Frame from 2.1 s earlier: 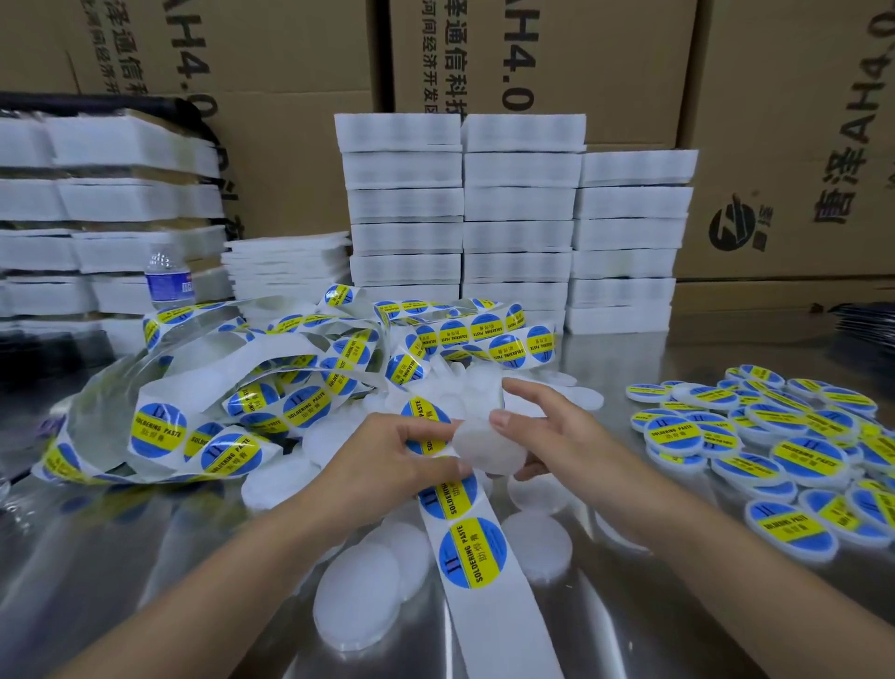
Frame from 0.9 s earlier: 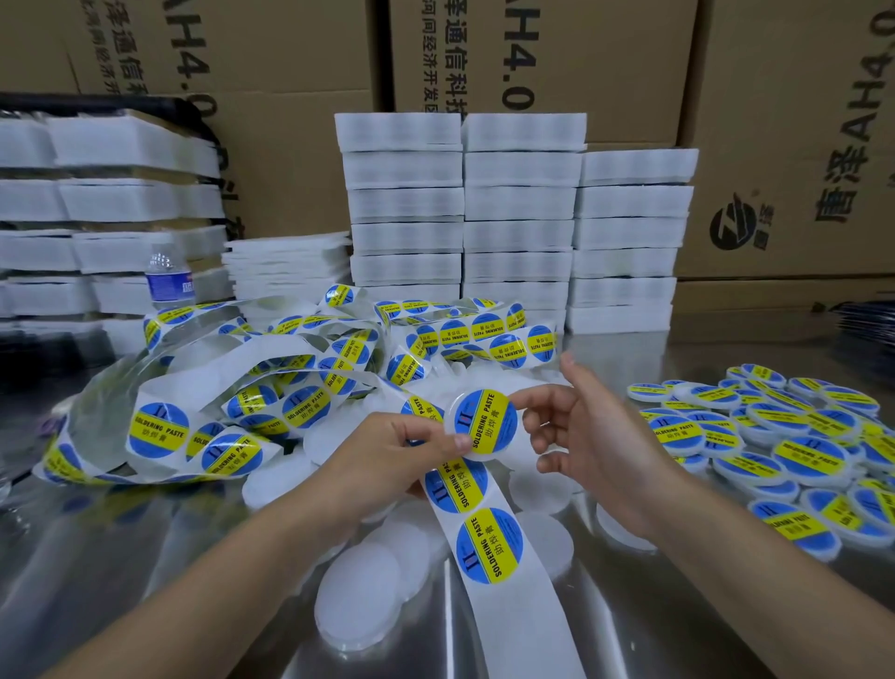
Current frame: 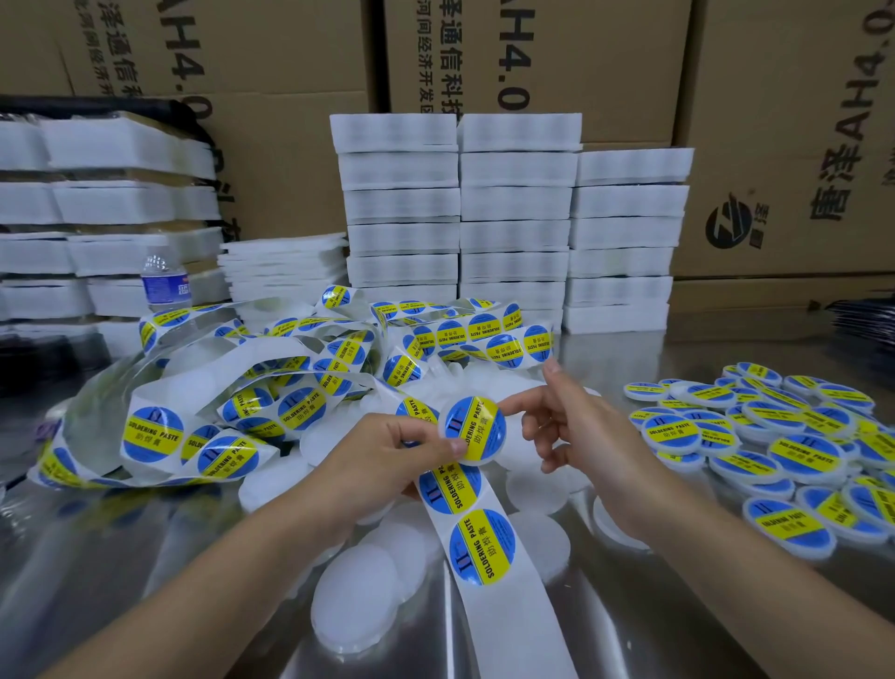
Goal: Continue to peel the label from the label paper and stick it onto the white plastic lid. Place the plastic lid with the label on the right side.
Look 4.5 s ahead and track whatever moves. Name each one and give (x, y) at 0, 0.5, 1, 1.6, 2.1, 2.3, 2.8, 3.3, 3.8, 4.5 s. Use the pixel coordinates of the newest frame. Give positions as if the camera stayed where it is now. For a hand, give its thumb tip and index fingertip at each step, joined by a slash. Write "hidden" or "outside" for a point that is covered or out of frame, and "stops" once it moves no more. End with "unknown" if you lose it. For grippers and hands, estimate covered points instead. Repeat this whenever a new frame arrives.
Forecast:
long white label backing strip: (473, 532) (476, 533) (489, 533) (510, 537) (500, 534) (500, 533) (488, 520) (482, 518) (475, 512) (473, 511)
round white plastic lid: (473, 430) (474, 431) (487, 437) (500, 463) (502, 463) (502, 457) (537, 398) (659, 402) hidden hidden
round blue and yellow label: (474, 428) (474, 431) (487, 437) (500, 463) (502, 463) (502, 457) (537, 398) (659, 402) hidden hidden
round blue and yellow label: (481, 546) (486, 546) (501, 547) (526, 553) (514, 552) (513, 549) (494, 528) (489, 531) (482, 523) (466, 487)
round blue and yellow label: (450, 484) (453, 484) (465, 488) (482, 502) (475, 501) (475, 496) (459, 471) (455, 471) (450, 464) (432, 439)
round blue and yellow label: (417, 417) (421, 417) (427, 422) (440, 437) (439, 435) (437, 433) (422, 414) (418, 417) (413, 412) (391, 406)
left hand: (471, 436)/(468, 466) (469, 438)/(474, 469) (483, 446)/(491, 470) (503, 491)/(493, 507) (495, 479)/(494, 498) (491, 466)/(499, 482) (476, 445)/(489, 427) (471, 455)/(481, 415) (455, 448)/(469, 406) (425, 422)/(423, 375)
right hand: (541, 359)/(492, 412) (572, 347)/(519, 391) (493, 421)/(479, 431) (473, 442)/(497, 460) (499, 425)/(499, 459) (497, 408)/(503, 446) (506, 423)/(527, 351) (642, 410)/(683, 364) (585, 389)/(584, 361) (476, 494)/(452, 443)

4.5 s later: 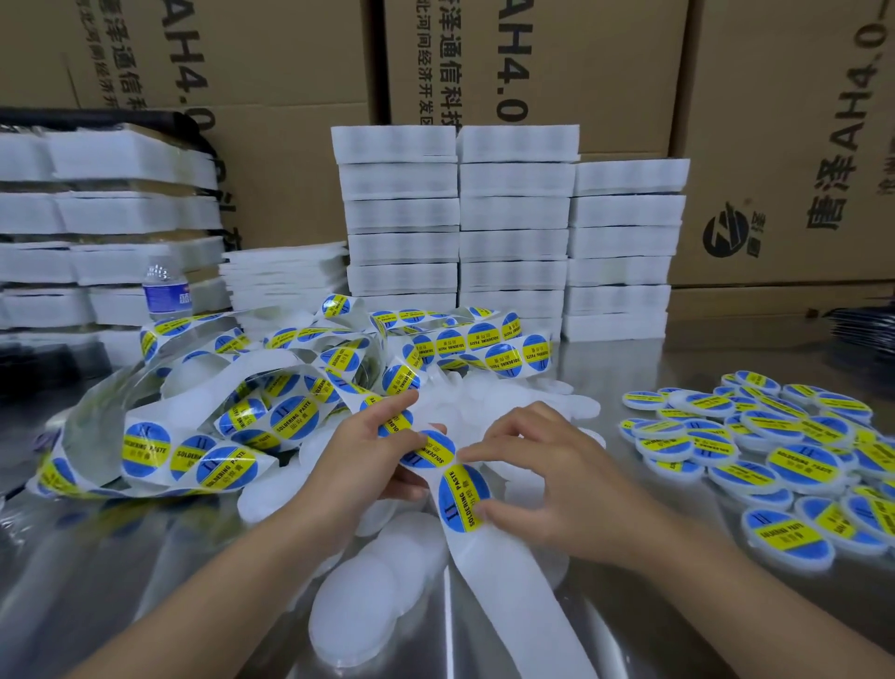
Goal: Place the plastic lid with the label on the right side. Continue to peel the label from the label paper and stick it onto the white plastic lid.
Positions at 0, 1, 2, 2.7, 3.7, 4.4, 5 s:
long white label backing strip: (471, 522) (448, 536) (412, 521) (372, 522) (469, 522) stops
round white plastic lid: (536, 500) (536, 500) (536, 500) (529, 495) (472, 429) (467, 420) (466, 421)
round blue and yellow label: (464, 498) (455, 520) (488, 447) hidden (515, 342) (474, 416) (469, 419)
round blue and yellow label: (431, 449) (442, 464) (379, 445) (369, 508) (472, 526) (476, 515) (474, 515)
round blue and yellow label: (390, 416) (406, 429) (344, 407) (361, 449) (444, 480) stops
left hand: (424, 432)/(422, 385) (443, 451)/(442, 402) (354, 427)/(343, 352) (350, 403)/(350, 324) (462, 443)/(464, 467) (456, 429)/(465, 448) (453, 429)/(462, 448)
right hand: (475, 505)/(451, 454) (469, 499)/(461, 489) (508, 450)/(521, 454) (494, 502)/(498, 405) (552, 359)/(514, 372) (558, 365)/(495, 434) (551, 368)/(489, 438)

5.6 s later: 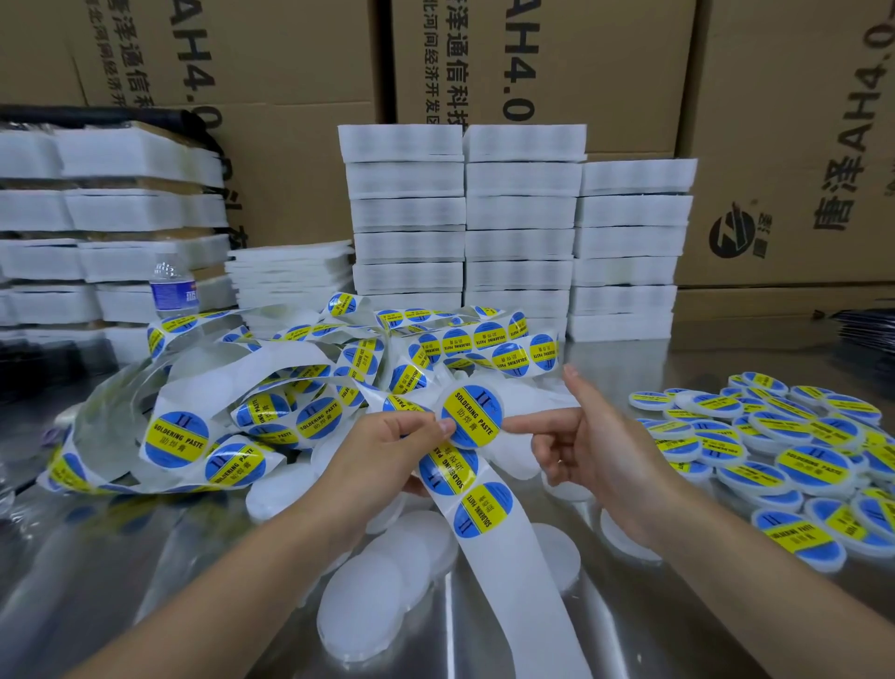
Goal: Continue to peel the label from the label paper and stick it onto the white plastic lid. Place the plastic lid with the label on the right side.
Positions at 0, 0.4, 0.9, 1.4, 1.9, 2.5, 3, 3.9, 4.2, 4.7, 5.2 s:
long white label backing strip: (484, 514) (485, 513) (487, 538) (485, 543) (483, 548) (478, 524) (488, 523) (486, 514) (470, 520) stops
round white plastic lid: (470, 416) (469, 419) (512, 464) (512, 479) (513, 483) (566, 403) (692, 394) hidden hidden hidden hidden
round blue and yellow label: (471, 416) (469, 419) (512, 464) (512, 479) (513, 483) (566, 403) (692, 394) hidden hidden hidden hidden
round blue and yellow label: (482, 510) (485, 512) (504, 570) (502, 581) (497, 582) (486, 543) (490, 526) (486, 509) (464, 494) (468, 506) (469, 512)
round blue and yellow label: (449, 469) (449, 468) (473, 512) (475, 517) (471, 521) (460, 485) (457, 476) (444, 457) (443, 444) (446, 457) (441, 453)
left hand: (453, 417)/(470, 443) (451, 416)/(475, 437) (492, 456)/(499, 496) (479, 437)/(503, 501) (504, 488)/(490, 512) (477, 438)/(495, 449) (457, 429)/(485, 439) (449, 451)/(462, 407) (443, 436)/(458, 401) (448, 460)/(467, 410) (442, 438)/(455, 409)
right hand: (561, 365)/(500, 428) (561, 359)/(522, 395) (467, 499)/(483, 442) (480, 447)/(519, 480) (510, 417)/(529, 470) (538, 432)/(558, 354) (680, 408)/(731, 362) (475, 504)/(450, 477) (471, 499)/(451, 458) (473, 493)/(458, 476) (487, 490)/(486, 492)

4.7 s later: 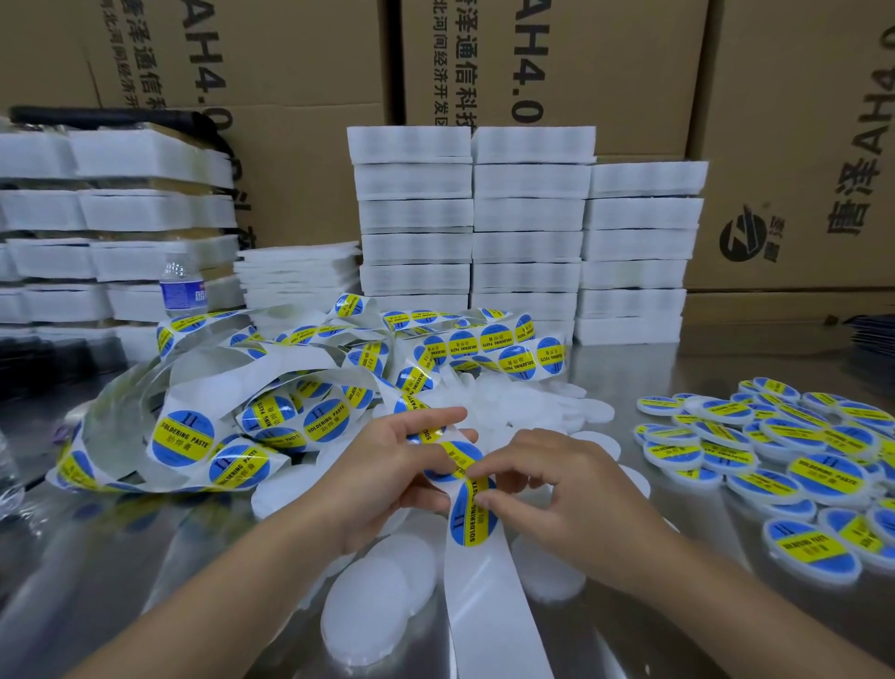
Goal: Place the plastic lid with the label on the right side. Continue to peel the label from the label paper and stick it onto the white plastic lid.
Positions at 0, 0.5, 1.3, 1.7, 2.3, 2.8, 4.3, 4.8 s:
long white label backing strip: (473, 529) (475, 529) (428, 508) (446, 516) (487, 525) (490, 510) (503, 514) (518, 520)
round white plastic lid: (550, 566) (550, 566) (541, 565) (525, 483) (491, 459) (479, 418) (494, 434) (502, 439)
round blue and yellow label: (474, 511) (475, 517) hidden hidden (500, 343) (496, 420) (494, 434) (502, 439)
round blue and yellow label: (452, 461) (447, 456) (401, 444) (427, 471) (458, 487) (448, 462) (466, 470) (482, 475)
left hand: (453, 464)/(473, 414) (448, 442)/(462, 412) (395, 421)/(420, 400) (427, 433)/(454, 420) (476, 445)/(486, 471) (454, 413)/(471, 434) (471, 426)/(491, 447) (504, 452)/(505, 463)
right hand: (479, 498)/(464, 481) (493, 495)/(492, 497) (514, 612)/(483, 444) (490, 500)/(513, 364) (479, 471)/(494, 372) (540, 383)/(520, 428) (581, 374)/(546, 416) (502, 425)/(486, 433)

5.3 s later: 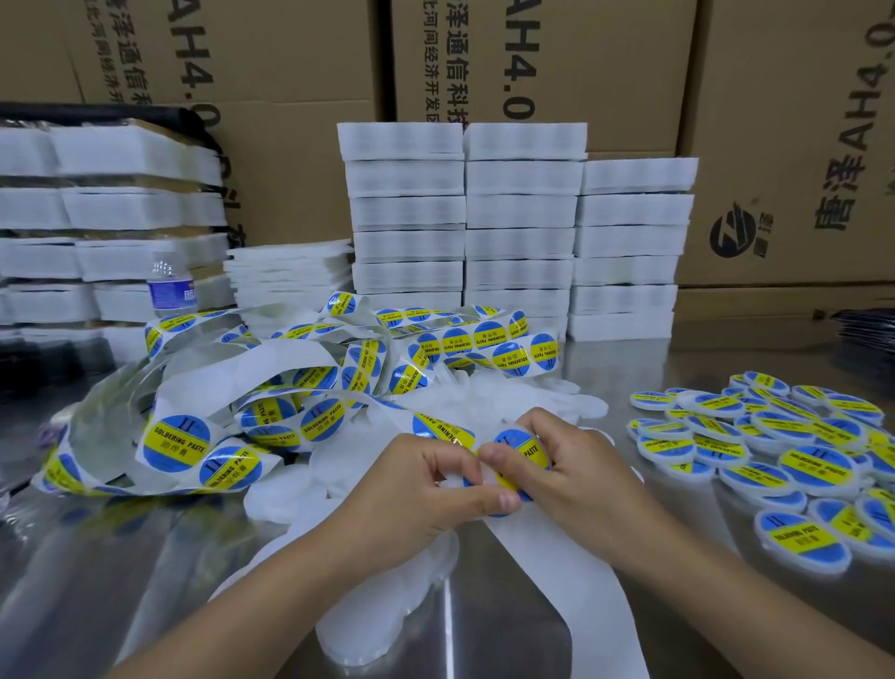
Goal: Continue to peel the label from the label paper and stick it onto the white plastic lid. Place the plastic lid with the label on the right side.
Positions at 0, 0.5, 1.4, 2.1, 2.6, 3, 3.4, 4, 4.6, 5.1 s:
long white label backing strip: (537, 535) (535, 536) (525, 533) (478, 505) (467, 508) (461, 514) (471, 514) (473, 532) (465, 537) (464, 529)
round white plastic lid: (515, 462) (519, 467) (501, 453) (661, 402) (655, 425) (648, 452) stops
round blue and yellow label: (515, 462) (519, 467) (501, 453) (661, 401) (655, 424) (648, 451) stops
round blue and yellow label: (494, 504) (494, 508) (473, 485) (444, 442) (450, 450) (457, 461) (461, 459) (451, 490) (527, 412) (524, 385)
left hand: (531, 499)/(508, 510) (527, 497)/(502, 512) (493, 457)/(492, 490) (458, 449)/(450, 359) (455, 454)/(468, 401) (455, 458)/(496, 438) (468, 460)/(505, 443) (473, 501)/(466, 408) (486, 511)/(464, 413) (485, 487)/(468, 423)
right hand: (479, 445)/(519, 457) (501, 419)/(541, 468) (478, 493)/(485, 408) (640, 409)/(687, 385) (550, 407)/(554, 377) (487, 469)/(465, 441) (486, 467)/(464, 435) (470, 497)/(474, 494) (538, 383)/(542, 414) (540, 473)/(553, 389)

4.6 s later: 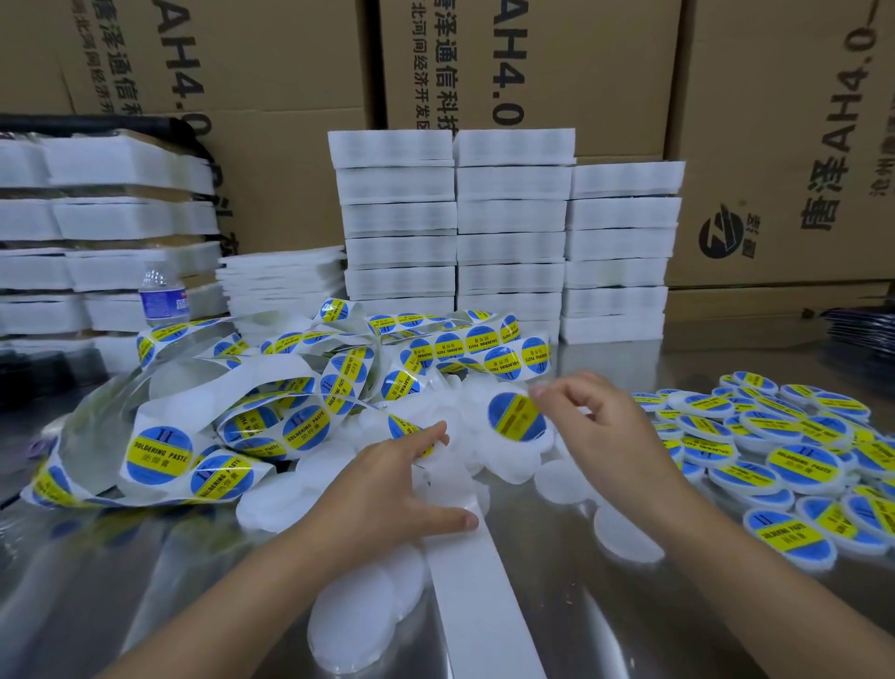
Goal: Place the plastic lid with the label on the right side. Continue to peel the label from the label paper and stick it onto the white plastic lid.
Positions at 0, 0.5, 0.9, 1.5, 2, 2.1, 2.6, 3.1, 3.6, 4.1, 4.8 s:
long white label backing strip: (457, 542) (456, 534) (441, 528) (482, 525) (478, 515) (477, 515) (476, 516) (472, 515) (487, 515) (519, 530) (521, 532)
round white plastic lid: (562, 482) (559, 480) (547, 452) (481, 442) (473, 428) (472, 430) (475, 432) (476, 436) (484, 435) (506, 454) (510, 461)
round blue and yellow label: (516, 416) (512, 390) (509, 368) (503, 334) (491, 428) (485, 431) (480, 432) (477, 436) (485, 435) (505, 454) (510, 461)
left hand: (477, 515)/(455, 418) (476, 492)/(459, 428) (438, 457)/(469, 451) (468, 455)/(476, 470) (463, 441)/(469, 453) (463, 442)/(468, 452) (464, 444)/(469, 456) (462, 448)/(470, 457) (466, 443)/(480, 463) (515, 487)/(504, 498) (494, 484)/(500, 504)
right hand: (526, 387)/(530, 418) (532, 476)/(544, 392) (515, 454)/(538, 349) (474, 484)/(502, 356) (532, 380)/(502, 429) (530, 382)/(495, 426) (525, 384)/(490, 424) (519, 389)/(488, 426) (507, 398)/(497, 434) (472, 458)/(523, 468) (509, 401)/(550, 468)

